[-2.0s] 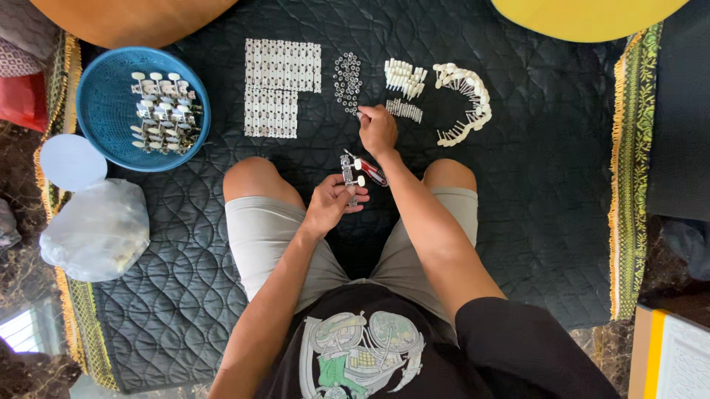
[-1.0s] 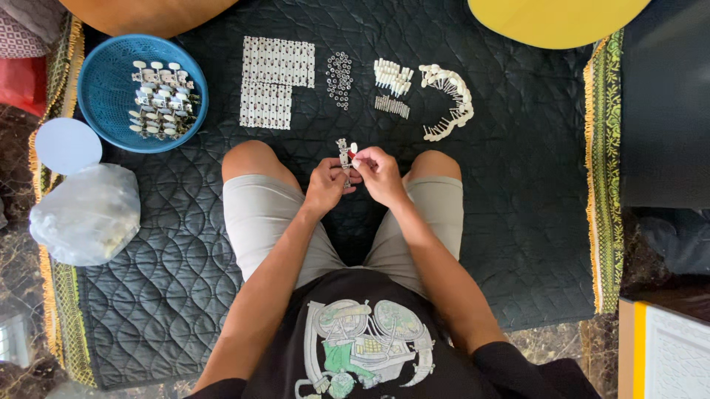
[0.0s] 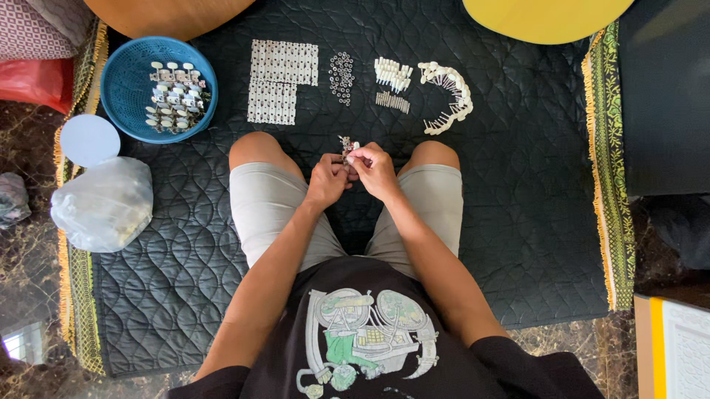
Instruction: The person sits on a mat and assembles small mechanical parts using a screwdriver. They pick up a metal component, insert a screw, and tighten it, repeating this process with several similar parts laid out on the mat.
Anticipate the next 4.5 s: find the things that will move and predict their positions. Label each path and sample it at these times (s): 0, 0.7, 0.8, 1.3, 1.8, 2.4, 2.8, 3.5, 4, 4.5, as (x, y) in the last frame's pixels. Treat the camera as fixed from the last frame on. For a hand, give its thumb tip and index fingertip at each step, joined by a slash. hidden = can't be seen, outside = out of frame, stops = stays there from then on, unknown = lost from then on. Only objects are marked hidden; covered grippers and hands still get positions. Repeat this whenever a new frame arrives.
stars-and-stripes screwdriver: (356, 148) (356, 148) (356, 148) (356, 148) (356, 148) (356, 148) (356, 148) (379, 133) (362, 157) (360, 157)
right hand: (348, 158)/(348, 156) (350, 160)/(350, 157) (350, 161)/(350, 158) (349, 159)/(349, 159) (349, 160)/(348, 156) (350, 158)/(349, 154) (373, 144)/(376, 137) (382, 144)/(384, 131) (370, 167)/(365, 154) (367, 167)/(363, 154)

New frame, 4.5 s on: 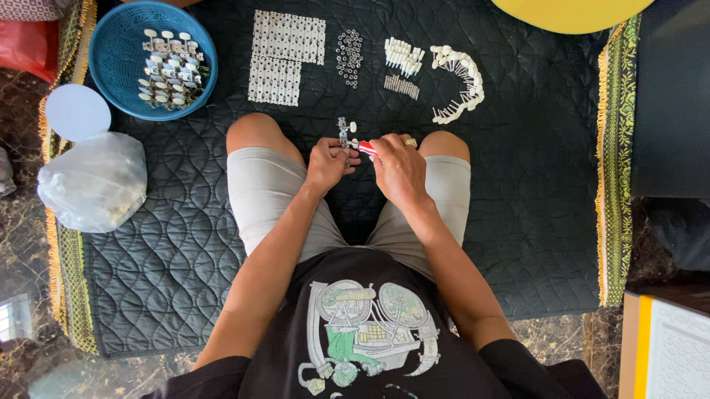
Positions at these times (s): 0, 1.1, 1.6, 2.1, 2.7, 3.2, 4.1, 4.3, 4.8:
left hand: (345, 150)/(343, 143) (340, 149)/(333, 137) (338, 151)/(330, 135) stops
right hand: (375, 158)/(372, 145) (369, 155)/(374, 150) (374, 158)/(372, 152) (381, 154)/(375, 151) (378, 162)/(384, 147) (389, 151)/(383, 147) (381, 159)/(389, 144) (386, 143)/(381, 148) (379, 159)/(388, 141)

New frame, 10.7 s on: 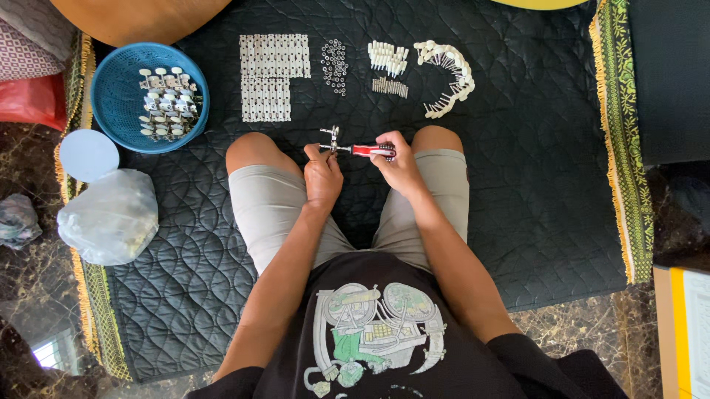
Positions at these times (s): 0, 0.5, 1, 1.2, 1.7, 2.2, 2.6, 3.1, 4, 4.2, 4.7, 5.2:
left hand: (329, 158)/(321, 145) (329, 158)/(319, 144) (330, 158)/(318, 143) (331, 158)/(319, 144) (331, 158)/(319, 143) (329, 160)/(314, 143) (332, 159)/(319, 143) (330, 159)/(320, 143) (330, 159)/(322, 142) (330, 157)/(322, 142) (335, 150)/(333, 138) (341, 151)/(343, 149)
right hand: (373, 154)/(379, 141) (370, 157)/(372, 144) (367, 160)/(372, 145) (373, 154)/(373, 149) (371, 154)/(370, 149) (373, 155)/(370, 151) (369, 157)/(369, 147) (368, 156)/(368, 148) (364, 160)/(364, 152) (366, 159)/(366, 157) (362, 163)/(363, 156) (350, 152)/(344, 154)

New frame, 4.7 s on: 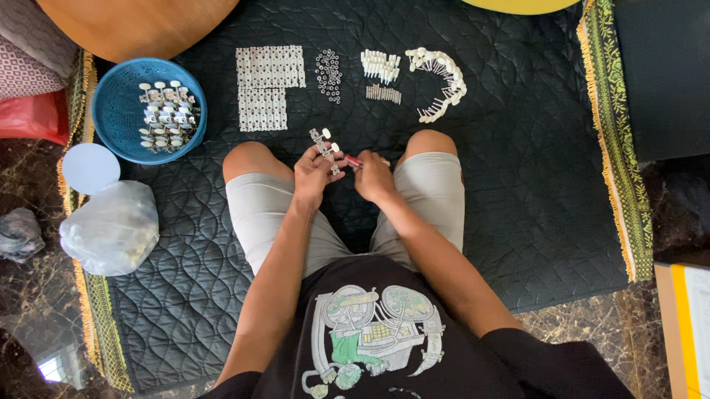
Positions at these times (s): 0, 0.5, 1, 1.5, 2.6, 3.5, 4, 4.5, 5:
metal guitar tuner plate with white knobs: (325, 153) (333, 161) (334, 162) (338, 161) (344, 154) (338, 138) (338, 138) (336, 137) (332, 141)
stars-and-stripes screwdriver: (355, 162) hidden hidden hidden hidden (357, 179) stops
tuning peg shaft with white knob: (422, 117) (422, 117) (422, 117) (422, 117) (422, 117) (424, 114) (422, 112) (417, 116) (400, 95)
left hand: (332, 156)/(330, 145) (337, 157)/(340, 155) (337, 157)/(340, 154) (341, 158)/(342, 152) (351, 163)/(348, 162) (345, 146)/(349, 142) (344, 146)/(348, 143) (342, 145)/(344, 141) (337, 147)/(342, 143)
right hand: (358, 169)/(360, 162) (347, 158)/(341, 160) (344, 161)/(342, 156) (346, 160)/(341, 162) (353, 151)/(349, 150) (427, 114)/(425, 111) (419, 116)/(424, 110) (414, 121)/(424, 112) (406, 93)/(404, 88)

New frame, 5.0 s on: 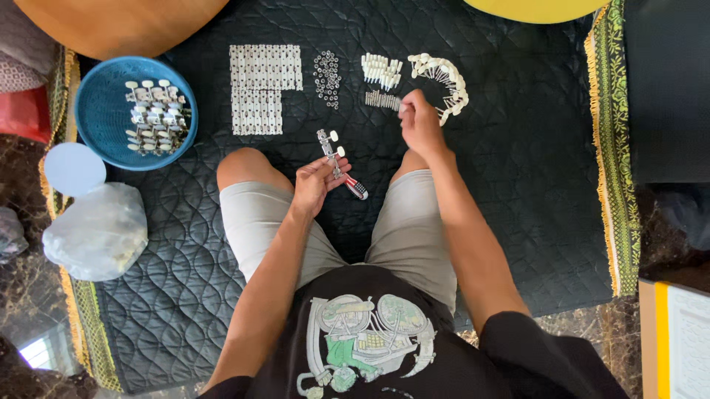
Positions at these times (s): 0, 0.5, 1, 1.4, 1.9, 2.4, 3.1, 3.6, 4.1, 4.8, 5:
metal guitar tuner plate with white knobs: (330, 154) (336, 163) (337, 167) stops
tuning peg shaft with white knob: (402, 109) (351, 181) (348, 188) (347, 188) (345, 188) (343, 192) (344, 188) (343, 184) stops
left hand: (335, 161)/(340, 155) (341, 172)/(344, 167) (340, 175)/(341, 171) stops
right hand: (408, 108)/(406, 103) (354, 181)/(350, 172) (350, 184)/(345, 178) (350, 184)/(343, 180) (349, 184)/(341, 183) (348, 189)/(338, 188) (343, 187)/(341, 179) (343, 181)/(343, 188) (344, 182)/(341, 178) (349, 175)/(345, 175) (349, 175)/(345, 175)

